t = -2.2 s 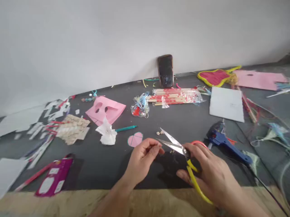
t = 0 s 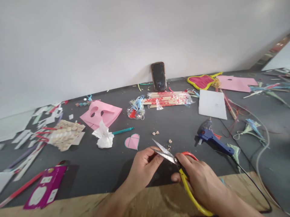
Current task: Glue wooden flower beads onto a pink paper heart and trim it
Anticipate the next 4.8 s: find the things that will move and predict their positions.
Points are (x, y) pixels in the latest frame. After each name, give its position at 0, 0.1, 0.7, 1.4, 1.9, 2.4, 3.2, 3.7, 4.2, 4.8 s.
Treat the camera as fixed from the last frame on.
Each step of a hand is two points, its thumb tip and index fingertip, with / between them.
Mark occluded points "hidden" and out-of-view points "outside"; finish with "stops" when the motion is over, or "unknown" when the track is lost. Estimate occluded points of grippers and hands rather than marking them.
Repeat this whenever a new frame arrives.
scissors with yellow and red handles: (179, 165) (179, 163) (179, 165) (177, 167) (178, 169) (178, 169) (177, 169) (178, 168) (176, 168) (196, 156)
left hand: (164, 153)/(164, 159) (163, 152)/(163, 154) (162, 153)/(164, 162) (162, 154)/(162, 166) (165, 156)/(166, 168) (164, 156)/(168, 165) (166, 157)/(170, 166) (168, 158)/(171, 168) (168, 159)/(169, 168) (147, 144)/(151, 145)
right hand: (172, 173)/(176, 164) (171, 171)/(176, 162) (173, 175)/(173, 159) (170, 174)/(174, 165) (173, 177)/(176, 171) (171, 177)/(177, 173) (172, 177)/(174, 171) (173, 178)/(174, 165) (172, 175)/(174, 170) (196, 162)/(193, 145)

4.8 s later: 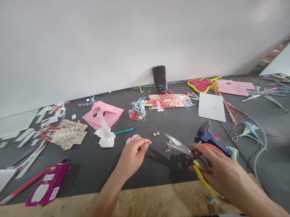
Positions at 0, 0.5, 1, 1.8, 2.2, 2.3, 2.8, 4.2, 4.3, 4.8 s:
scissors with yellow and red handles: (196, 156) (241, 130) (241, 132) (238, 129) stops
left hand: (148, 144)/(152, 145) (150, 127)/(151, 125) (165, 115)/(165, 115) (163, 150)/(165, 149) (160, 150)/(164, 151) (160, 150)/(164, 153) (163, 149)/(165, 150) stops
right hand: (195, 163)/(193, 146) (236, 135)/(244, 126) (240, 136)/(244, 131) (178, 152)/(171, 151) (176, 150)/(170, 152) (176, 150)/(170, 151) (176, 151)/(169, 152) (171, 149)/(169, 152) (171, 149)/(170, 153) (171, 150)/(171, 155)

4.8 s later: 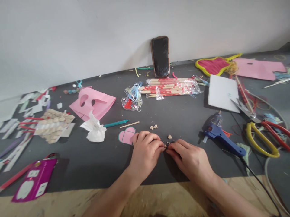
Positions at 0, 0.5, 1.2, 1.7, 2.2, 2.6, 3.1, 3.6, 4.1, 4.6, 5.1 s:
blue hot glue gun: (219, 135) (219, 135) (219, 135) (219, 135) (219, 135) (219, 135) (219, 135) (219, 135) (217, 134) (282, 141) (237, 165)
left hand: (163, 145)/(164, 147) (162, 144)/(163, 147) (161, 144)/(163, 146) (153, 139)/(156, 143) (162, 148)/(162, 148) (163, 147)/(163, 148) (165, 146)/(163, 148) (163, 148)/(163, 148) (163, 148)/(163, 147) (153, 143)/(158, 140) (168, 142)/(170, 144)
right hand: (171, 147)/(170, 151) (173, 148)/(170, 151) (176, 147)/(172, 151) (237, 157)/(232, 159) (218, 144)/(222, 129) (219, 145)/(223, 128) (220, 144)/(223, 129) (219, 142)/(222, 127) (218, 140)/(220, 128) (266, 148)/(251, 138) (232, 168)/(217, 169)

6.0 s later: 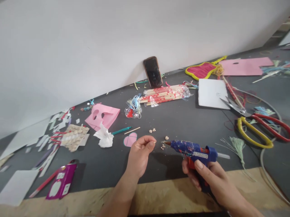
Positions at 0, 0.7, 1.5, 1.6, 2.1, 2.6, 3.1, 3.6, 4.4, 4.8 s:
blue hot glue gun: (197, 154) (195, 153) (197, 152) (197, 152) (191, 158) (191, 156) (191, 156) (188, 157) stops
left hand: (155, 140)/(155, 141) (154, 141)/(153, 142) (154, 143)/(153, 141) (154, 143)/(153, 142) (155, 144)/(155, 145) (155, 143)/(154, 142) (154, 144)/(154, 143) (155, 143)/(152, 139) (154, 143)/(150, 137) (154, 142)/(149, 137)
right hand: (193, 159)/(186, 170) (190, 156)/(183, 164) (190, 155)/(184, 162) (190, 156)/(184, 162) (185, 163)/(182, 168) (185, 161)/(181, 168) (185, 162)/(181, 168) (182, 162)/(180, 169) (180, 162)/(184, 174) (181, 161)/(184, 174)

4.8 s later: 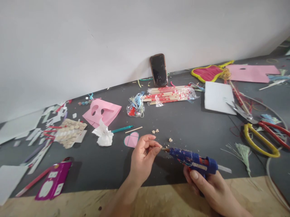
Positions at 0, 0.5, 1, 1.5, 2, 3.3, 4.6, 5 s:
blue hot glue gun: (195, 163) (195, 162) (195, 162) (199, 163) (237, 169) (204, 167) (219, 133) (216, 134)
tiny wooden bead: (161, 148) (161, 148) (161, 148) (161, 147) (164, 148) (166, 151) (153, 148) (157, 152)
left hand: (159, 144)/(154, 138) (159, 145)/(154, 138) (159, 145)/(153, 138) (159, 144)/(152, 137) (161, 146)/(154, 137) (163, 148)/(156, 139) (150, 146)/(144, 139) (153, 150)/(149, 143)
right hand: (189, 167)/(190, 180) (189, 168)/(188, 178) (189, 168)/(188, 176) (193, 169)/(189, 176) (228, 173)/(214, 174) (200, 176)/(194, 181) (228, 146)/(221, 125) (178, 146)/(174, 144)

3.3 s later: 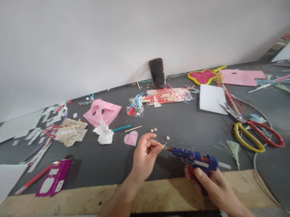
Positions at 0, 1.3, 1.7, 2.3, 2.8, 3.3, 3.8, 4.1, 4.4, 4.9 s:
blue hot glue gun: (197, 160) (212, 131) stops
tiny wooden bead: (163, 146) (151, 144) (155, 148) (155, 148) (159, 152) stops
tiny wooden bead: hidden hidden hidden (161, 143) (163, 150) (159, 152) (159, 152) (159, 151) (159, 151) hidden
left hand: (161, 144)/(155, 137) (149, 143)/(144, 136) (152, 146)/(148, 140) (152, 147)/(149, 140) (156, 149)/(153, 142) (158, 151)/(154, 144) (158, 152)/(154, 144) (159, 151)/(153, 144) stops
right hand: (194, 167)/(189, 173) (220, 142)/(213, 123) (175, 142)/(171, 141) (166, 143)/(162, 146) (164, 147)/(163, 150) (162, 151)/(159, 152) (162, 153)/(158, 154) (162, 154)/(158, 152) (162, 152)/(159, 152) (162, 150)/(160, 157)

